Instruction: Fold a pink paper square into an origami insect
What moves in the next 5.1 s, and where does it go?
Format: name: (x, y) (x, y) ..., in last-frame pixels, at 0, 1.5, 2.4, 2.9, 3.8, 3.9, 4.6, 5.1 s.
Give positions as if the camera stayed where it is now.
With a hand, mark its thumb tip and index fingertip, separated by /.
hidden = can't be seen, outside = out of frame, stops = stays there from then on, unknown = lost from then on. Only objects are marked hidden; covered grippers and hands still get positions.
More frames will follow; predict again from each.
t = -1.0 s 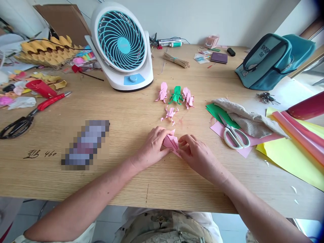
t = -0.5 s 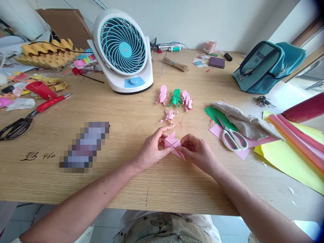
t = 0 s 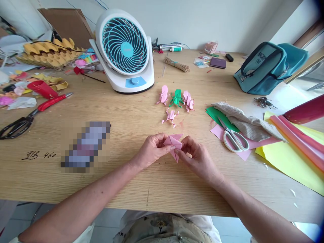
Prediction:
partly folded pink paper: (174, 145) (175, 145) (175, 160) (177, 161) stops
left hand: (177, 147)/(175, 145) (176, 148)/(176, 146) (171, 155)/(174, 157) (174, 160)/(178, 161) (179, 161)/(176, 164) (178, 161)/(176, 163) (177, 167)/(178, 169) (169, 167)/(177, 168)
right hand: (175, 150)/(179, 152) (179, 146)/(178, 139) (183, 158)/(180, 160) (182, 158)/(180, 160) (184, 159)/(184, 161) (185, 158)/(184, 160) (187, 166)/(182, 167) (186, 162)/(187, 167)

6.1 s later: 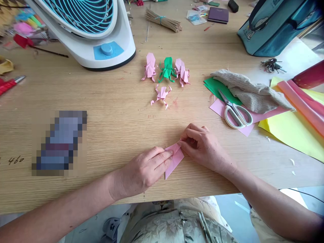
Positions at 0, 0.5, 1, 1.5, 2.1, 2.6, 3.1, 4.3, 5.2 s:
partly folded pink paper: (174, 157) (174, 157) (175, 157) (174, 158) (174, 158) (174, 159) (174, 157) (174, 153) (174, 149)
left hand: (165, 166)/(172, 162) (166, 166)/(177, 158) (166, 165)/(177, 155) (165, 167)/(176, 157) (165, 168)/(178, 156) (165, 168)/(178, 155) (165, 168)/(180, 155) (168, 171)/(182, 157) (168, 172)/(179, 156)
right hand: (180, 142)/(183, 145) (179, 141)/(183, 144) (178, 141)/(182, 144) (179, 142)/(182, 145) (179, 142)/(182, 145) (179, 142)/(182, 145) (181, 141)/(183, 144) (186, 137)/(185, 140) (182, 166)/(180, 154)

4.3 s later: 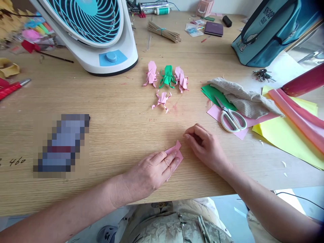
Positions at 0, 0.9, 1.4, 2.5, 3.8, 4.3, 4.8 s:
partly folded pink paper: (174, 155) (174, 151) (174, 153) (175, 158) (174, 139) stops
left hand: (168, 172)/(181, 158) (169, 173)/(179, 158) (173, 177)/(179, 159) (170, 168)/(183, 156) (180, 138)/(178, 135) (177, 136)/(179, 131) (180, 140)/(177, 130)
right hand: (185, 139)/(184, 142) (181, 168)/(180, 156) (182, 165)/(177, 145) (188, 154)/(182, 142) (181, 137)/(180, 137) (182, 137)/(181, 133) (183, 136)/(185, 130)

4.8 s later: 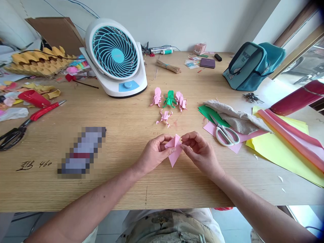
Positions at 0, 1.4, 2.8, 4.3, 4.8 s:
left hand: (179, 149)/(176, 142) (167, 145)/(165, 148) (167, 145)/(174, 145) (172, 148)/(176, 145) (172, 147)/(175, 145)
right hand: (181, 146)/(183, 141) (174, 145)/(180, 144) (178, 146)/(177, 146) (176, 145)/(180, 148) (178, 146)/(180, 144)

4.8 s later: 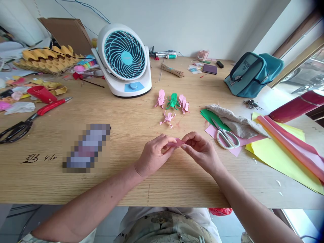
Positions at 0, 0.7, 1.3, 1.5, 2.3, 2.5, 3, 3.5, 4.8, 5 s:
partly folded pink paper: (177, 143) (176, 147) (176, 151) (177, 152) (175, 149) (175, 149) (175, 149) (175, 146) (176, 142) (172, 141)
left hand: (175, 146)/(178, 145) (175, 145)/(177, 147) (180, 146)/(177, 150) (183, 147)/(179, 151) (181, 144)/(179, 148) (180, 144)/(179, 147) (178, 140)/(178, 144) (178, 141)/(178, 146) (181, 146)/(183, 141) (180, 146)/(178, 141)
right hand: (182, 145)/(183, 144) (181, 148)/(183, 149) (181, 153)/(183, 153) (182, 150)/(184, 152) (179, 148)/(180, 149) (178, 148)/(179, 149) (176, 141)/(177, 143) (174, 144)/(175, 146) (176, 142)/(177, 141) (175, 141)/(177, 138)

